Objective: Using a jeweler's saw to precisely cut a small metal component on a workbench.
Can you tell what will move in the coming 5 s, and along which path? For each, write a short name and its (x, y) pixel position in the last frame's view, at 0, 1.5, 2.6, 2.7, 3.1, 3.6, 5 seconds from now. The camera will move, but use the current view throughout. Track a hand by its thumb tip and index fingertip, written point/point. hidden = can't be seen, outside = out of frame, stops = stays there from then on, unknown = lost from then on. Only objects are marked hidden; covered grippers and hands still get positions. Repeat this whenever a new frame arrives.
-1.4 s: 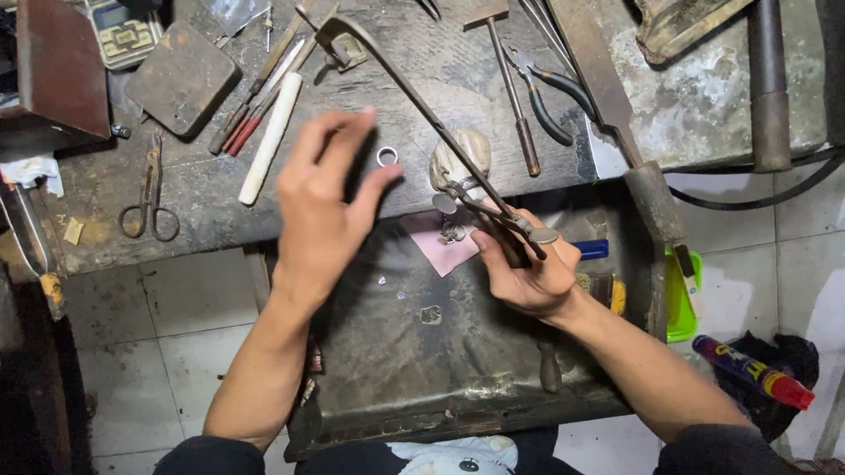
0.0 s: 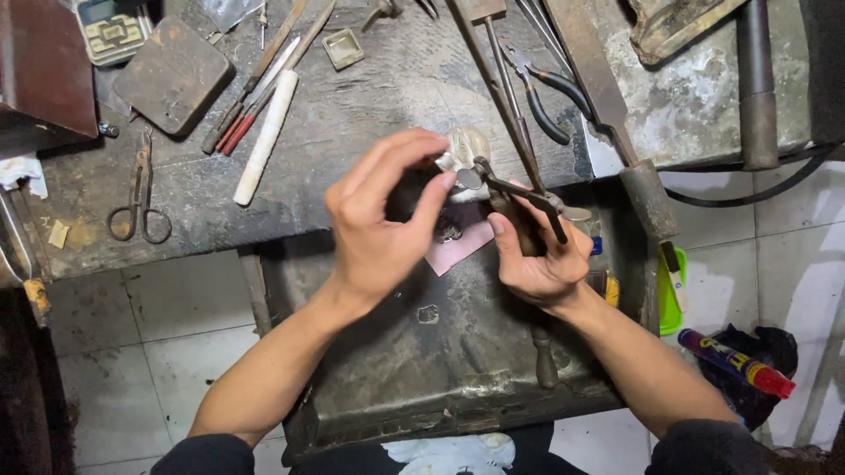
jeweler's saw with wooden handle: (518, 139) (536, 193) (493, 191) (494, 185) (503, 181) (470, 196) (477, 193)
right hand: (496, 212)/(518, 196) (522, 286)/(547, 269) (503, 269)/(519, 250) (505, 267)/(521, 247) (511, 264)/(522, 244) (497, 252)/(499, 229) (496, 264)/(503, 238)

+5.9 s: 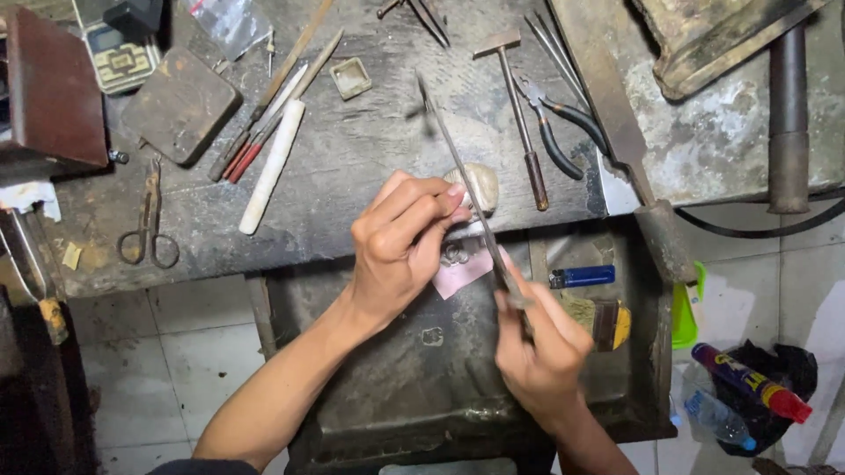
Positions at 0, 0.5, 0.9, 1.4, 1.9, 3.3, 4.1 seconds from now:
jeweler's saw with wooden handle: (481, 220) (478, 211) (476, 213) (483, 231) (488, 224) (492, 210) (559, 175)
right hand: (500, 300)/(508, 269) (496, 290)/(505, 258) (498, 290)/(505, 261) (500, 298)/(508, 268) (505, 308)/(517, 282) (508, 294)/(515, 283) (604, 246)/(616, 226)

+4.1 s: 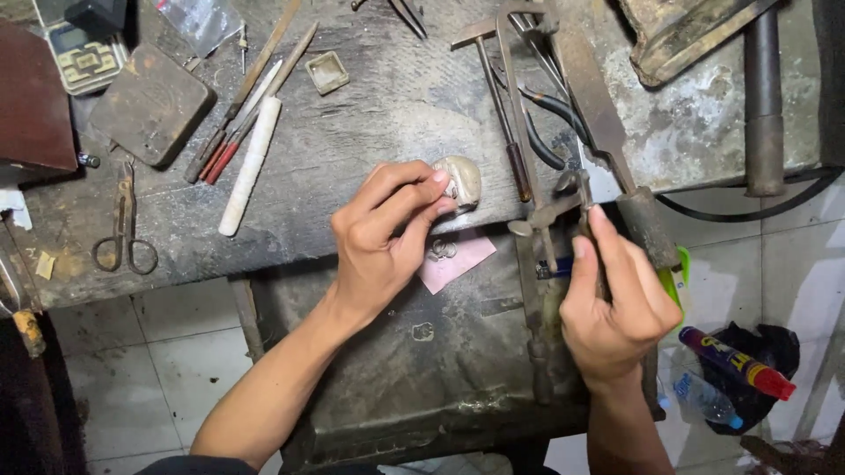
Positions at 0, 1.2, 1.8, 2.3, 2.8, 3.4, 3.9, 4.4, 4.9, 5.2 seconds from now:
jeweler's saw with wooden handle: (539, 165) (467, 199) (486, 240) (498, 245) (487, 227) (486, 231) (501, 255) (482, 219) stops
right hand: (585, 234)/(596, 214) (485, 287)/(488, 267) (509, 320)/(502, 331) (516, 328)/(507, 321) (508, 312)/(499, 321) (507, 317)/(501, 307) (522, 332)/(513, 310) (507, 306)/(504, 293) (501, 299)/(496, 279) (502, 299)/(503, 275)

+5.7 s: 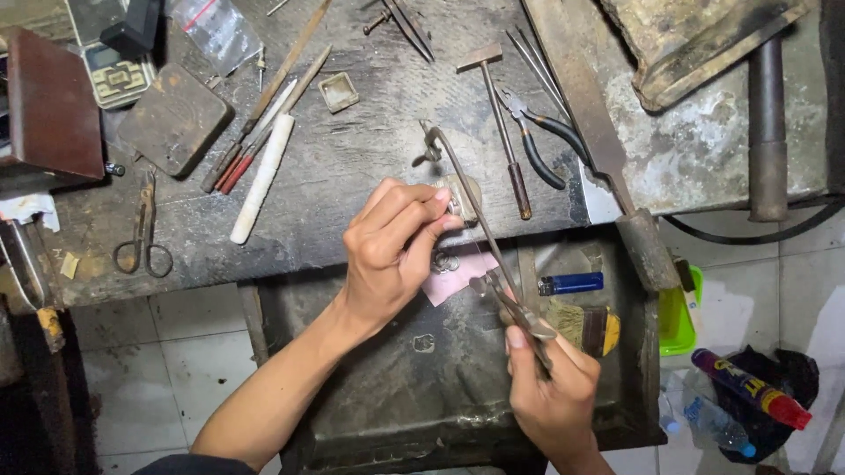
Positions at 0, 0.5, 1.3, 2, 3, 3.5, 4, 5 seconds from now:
jeweler's saw with wooden handle: (495, 253) (496, 230) (496, 243) (512, 259) (499, 236) (511, 262) (498, 246) (508, 260)
right hand: (512, 333)/(510, 305) (517, 313)/(512, 333) (519, 321)/(516, 326) (530, 331)/(524, 306) (524, 319)/(516, 291) (534, 331)/(528, 302) (525, 320)/(522, 296) (534, 334)/(531, 320)

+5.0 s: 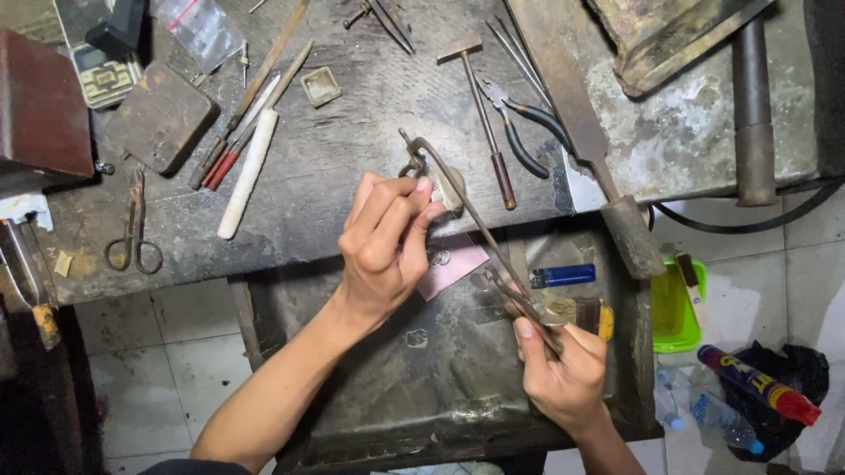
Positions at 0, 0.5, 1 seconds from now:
jeweler's saw with wooden handle: (495, 248) (540, 211) (581, 168)
small silver ring: (433, 194) (431, 195) (441, 249)
left hand: (433, 196)/(428, 197) (431, 204)/(420, 198) (446, 260)/(426, 232)
right hand: (521, 322)/(519, 308) (522, 319)/(543, 277) (499, 241)/(524, 200)

